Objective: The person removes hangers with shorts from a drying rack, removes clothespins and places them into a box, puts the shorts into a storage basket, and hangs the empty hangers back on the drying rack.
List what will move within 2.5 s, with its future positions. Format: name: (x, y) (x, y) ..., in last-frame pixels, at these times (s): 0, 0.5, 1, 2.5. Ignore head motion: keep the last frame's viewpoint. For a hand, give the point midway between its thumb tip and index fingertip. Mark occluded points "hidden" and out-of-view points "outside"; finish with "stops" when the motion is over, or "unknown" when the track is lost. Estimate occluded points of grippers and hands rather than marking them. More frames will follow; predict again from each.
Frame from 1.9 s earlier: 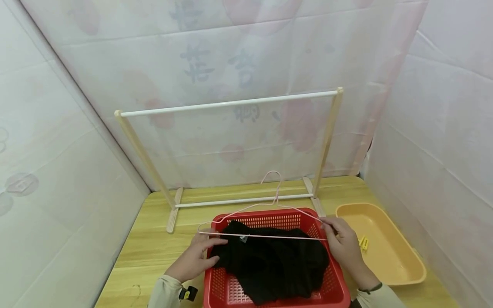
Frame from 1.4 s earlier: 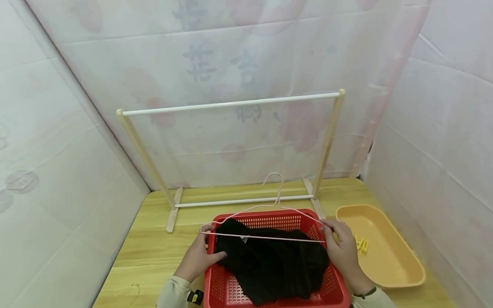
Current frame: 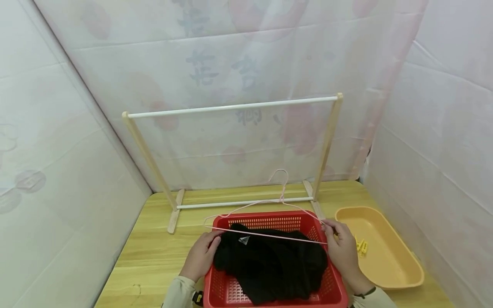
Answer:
pink wire hanger: (281, 201) (288, 184) (283, 144) (260, 134)
right hand: (333, 225) (346, 209) (340, 171) (314, 231)

